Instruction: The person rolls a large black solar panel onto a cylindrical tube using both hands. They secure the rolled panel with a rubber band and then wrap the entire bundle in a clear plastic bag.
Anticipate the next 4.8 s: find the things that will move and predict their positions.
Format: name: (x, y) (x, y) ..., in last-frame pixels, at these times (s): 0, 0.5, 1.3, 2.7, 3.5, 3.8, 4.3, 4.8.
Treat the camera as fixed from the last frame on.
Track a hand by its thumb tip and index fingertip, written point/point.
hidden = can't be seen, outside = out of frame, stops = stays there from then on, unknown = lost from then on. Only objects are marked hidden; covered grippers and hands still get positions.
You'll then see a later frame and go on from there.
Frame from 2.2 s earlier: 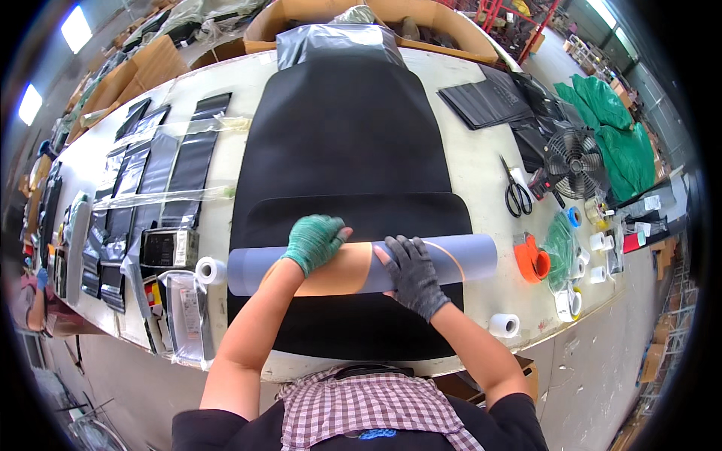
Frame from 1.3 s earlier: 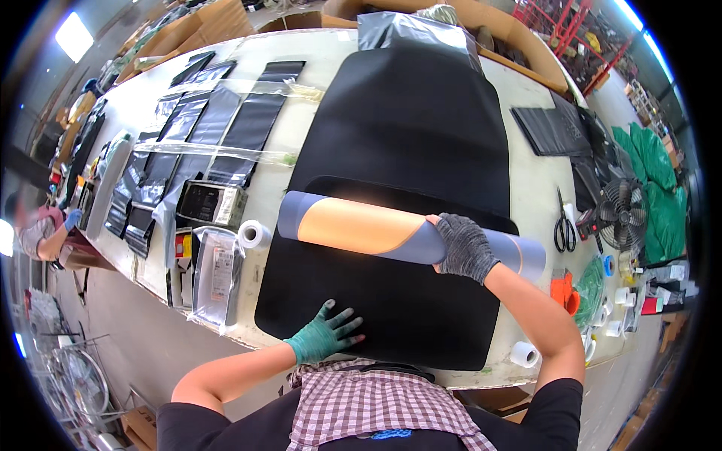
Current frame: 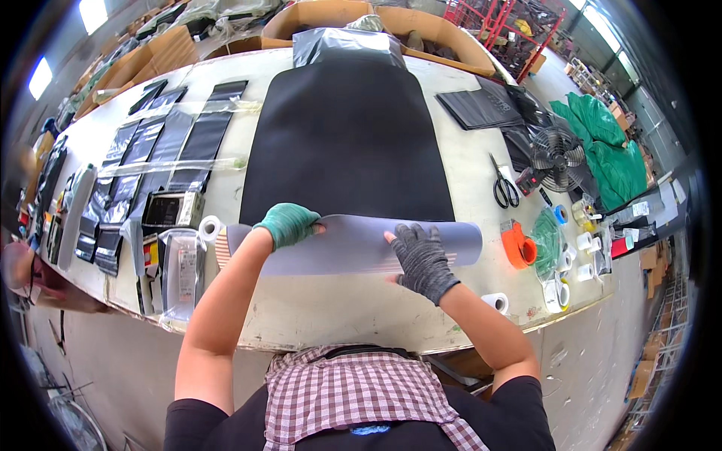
blue and orange mat with black backing: (352, 220) (350, 215) (360, 269) (360, 235) (376, 262) (369, 266) (358, 280) (358, 280)
small roll of stretch film: (494, 303) (494, 303) (494, 303) (494, 303) (494, 303) (513, 248) (400, 235) (398, 239)
left hand: (320, 230)/(311, 227) (270, 269)/(291, 223) (312, 324)/(322, 278) (355, 217)/(348, 225) (369, 242)/(359, 243) (370, 257)/(359, 249) (392, 244)/(395, 224) (385, 244)/(384, 234)
right hand: (396, 275)/(389, 234) (398, 260)/(385, 207) (415, 297)/(391, 270) (393, 223)/(401, 210) (511, 291)/(503, 279) (515, 249)/(509, 245) (399, 236)/(396, 221) (402, 239)/(398, 226)

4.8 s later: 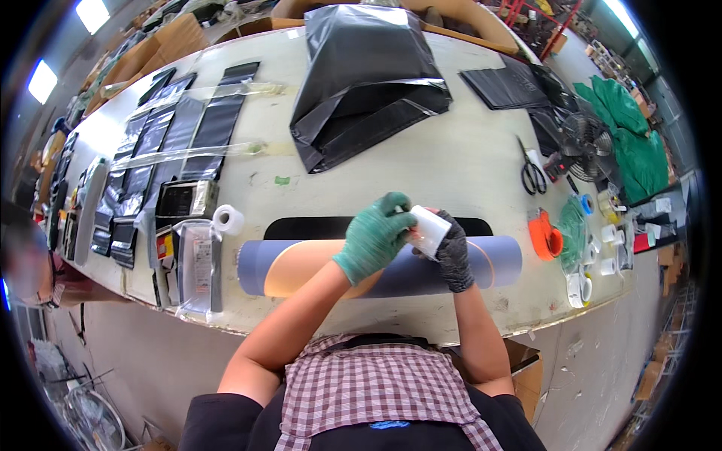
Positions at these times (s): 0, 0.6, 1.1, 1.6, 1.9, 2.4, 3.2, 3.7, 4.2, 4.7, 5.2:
blue and orange mat with black backing: (381, 273) (381, 274) (376, 253) (360, 167) (376, 156) (403, 295) (396, 168) (371, 263) (374, 174) (384, 166) (386, 183)
small roll of stretch film: (426, 231) (400, 310) (403, 223) (416, 144) (380, 183) (390, 191) (404, 202) (408, 306) (413, 190) (435, 272) (536, 268)
left hand: (411, 233)/(411, 223) (386, 231)/(380, 230) (371, 250)/(360, 224) (390, 150)/(385, 151) (395, 137)/(394, 144) (419, 269)/(419, 268) (412, 149)/(414, 153) (404, 256)/(404, 248) (393, 156)/(383, 157) (387, 143)/(380, 152) (399, 178)/(396, 163)
right hand: (429, 228)/(425, 213) (405, 294)/(398, 287) (402, 228)/(404, 220) (426, 157)/(425, 152) (399, 182)/(390, 178) (430, 333)/(428, 322) (421, 196)/(414, 193) (421, 291)/(415, 285) (423, 184)/(421, 175) (442, 268)/(443, 263) (584, 263)/(586, 257)

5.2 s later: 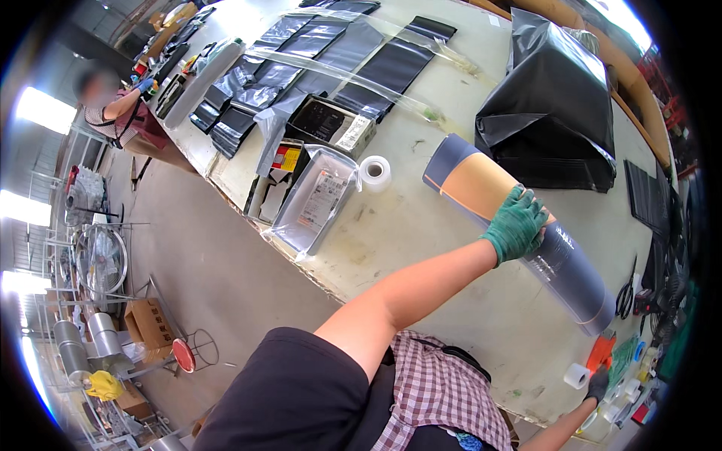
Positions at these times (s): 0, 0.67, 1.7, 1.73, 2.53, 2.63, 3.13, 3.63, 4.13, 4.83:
blue and orange mat with black backing: (530, 231) (506, 241) (530, 275) stops
cart with large cardboard box: hidden hidden (440, 428) (437, 428) (429, 429) (428, 430) (430, 419) (415, 428) (432, 411) (414, 412)
clear plastic bag: hidden hidden hidden hidden (515, 379) (515, 379) (515, 292) (509, 295) (513, 296) (509, 290)
left hand: (538, 230)/(542, 213) (429, 214)/(406, 189) (393, 377)/(405, 380) (390, 381)/(401, 384) (420, 380)/(420, 380) (430, 361)/(430, 360) (480, 297)/(492, 285) (480, 286)/(482, 282) (477, 288)/(479, 284) (484, 281)/(485, 279)
right hand: (597, 373)/(601, 369) (588, 307)/(596, 305) (420, 420)/(425, 415) (412, 421)/(417, 416) (490, 404)/(502, 420) (503, 406)/(513, 421) (514, 408)/(521, 412) (498, 419)/(504, 420) (485, 429)/(489, 430) (439, 362)/(442, 359)

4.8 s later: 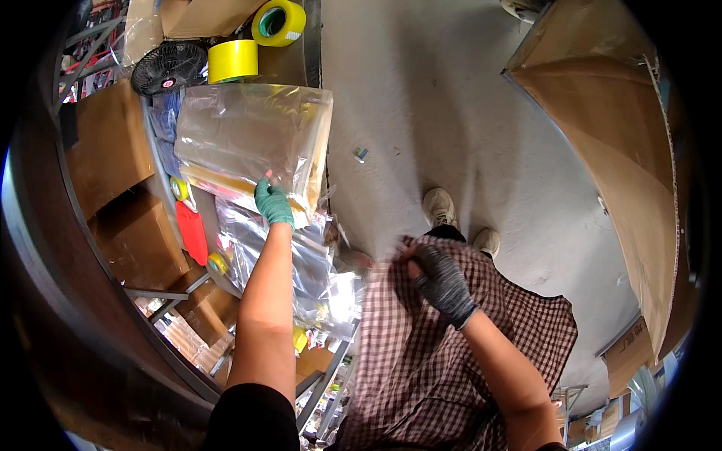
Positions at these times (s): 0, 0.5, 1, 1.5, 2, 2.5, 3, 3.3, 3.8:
clear plastic bag: (254, 141) (257, 139) (260, 135) (265, 128) (266, 132) (259, 126) (253, 135) (264, 140) (284, 363)
left hand: (281, 174)/(277, 173) (279, 174)/(275, 174) (265, 174)/(267, 178) (268, 185)/(268, 182) (238, 176)/(240, 178) (310, 176)/(292, 164) (325, 130)/(298, 109) (320, 134)/(297, 118) (399, 269)/(432, 248)
right hand: (412, 265)/(409, 256) (424, 269)/(421, 261) (321, 206)/(318, 193) (281, 188)/(286, 190) (296, 173)/(316, 191) (269, 145)/(268, 143) (284, 127)/(283, 113) (364, 187)/(364, 172) (504, 357)/(499, 340)

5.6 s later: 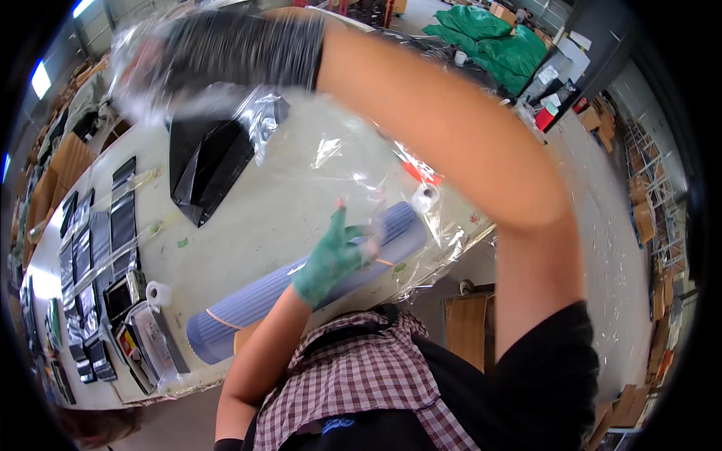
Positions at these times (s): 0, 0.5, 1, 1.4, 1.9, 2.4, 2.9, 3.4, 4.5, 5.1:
clear plastic bag: (305, 158) (361, 179) (225, 152) (255, 183) (253, 206) (254, 200) (292, 206) (235, 168) (215, 151) (242, 190)
clear plastic scrap: (446, 248) (454, 260) (474, 317) (541, 341) (552, 363) (522, 325) (530, 284) hidden hidden hidden
left hand: (374, 243)/(348, 209) (339, 274)/(351, 258) (200, 248)/(198, 227) (218, 258)/(216, 247) (218, 288)/(221, 276) (219, 284)/(221, 277) (239, 279)/(243, 280) (222, 268)/(222, 258) (251, 191)/(235, 177) (251, 261)/(250, 281)
right hand: (179, 75)/(146, 83) (396, 304)/(392, 300) (483, 313)/(478, 310) (526, 386)/(538, 387) (552, 374)/(559, 379) (498, 338)/(508, 339) (378, 256)/(371, 244) (231, 229)/(235, 223) (254, 209)/(245, 188) (285, 139)/(284, 111)

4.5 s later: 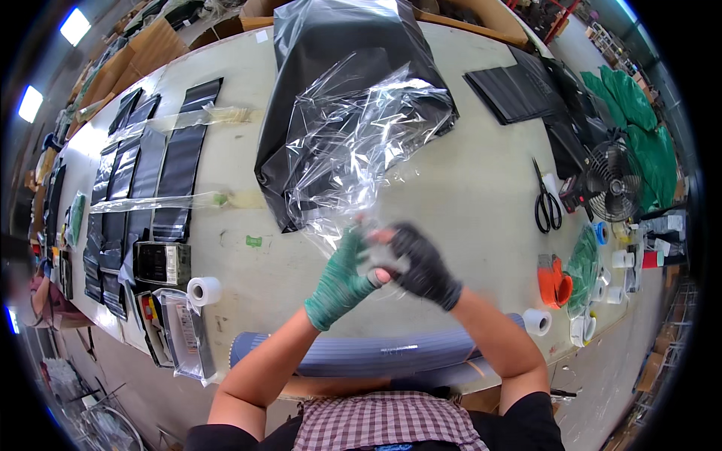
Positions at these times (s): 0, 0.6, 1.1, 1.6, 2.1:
clear plastic bag: (350, 158) (361, 214) (384, 271) (374, 253) (382, 184)
left hand: (389, 270)/(367, 214) (338, 316)/(325, 330) (401, 311)/(425, 297) (249, 234)/(242, 238) (325, 223)/(344, 185)
right hand: (374, 273)/(375, 240) (455, 192)/(479, 161) (318, 366)/(305, 363) (483, 318)/(483, 316) (457, 307)/(437, 301)

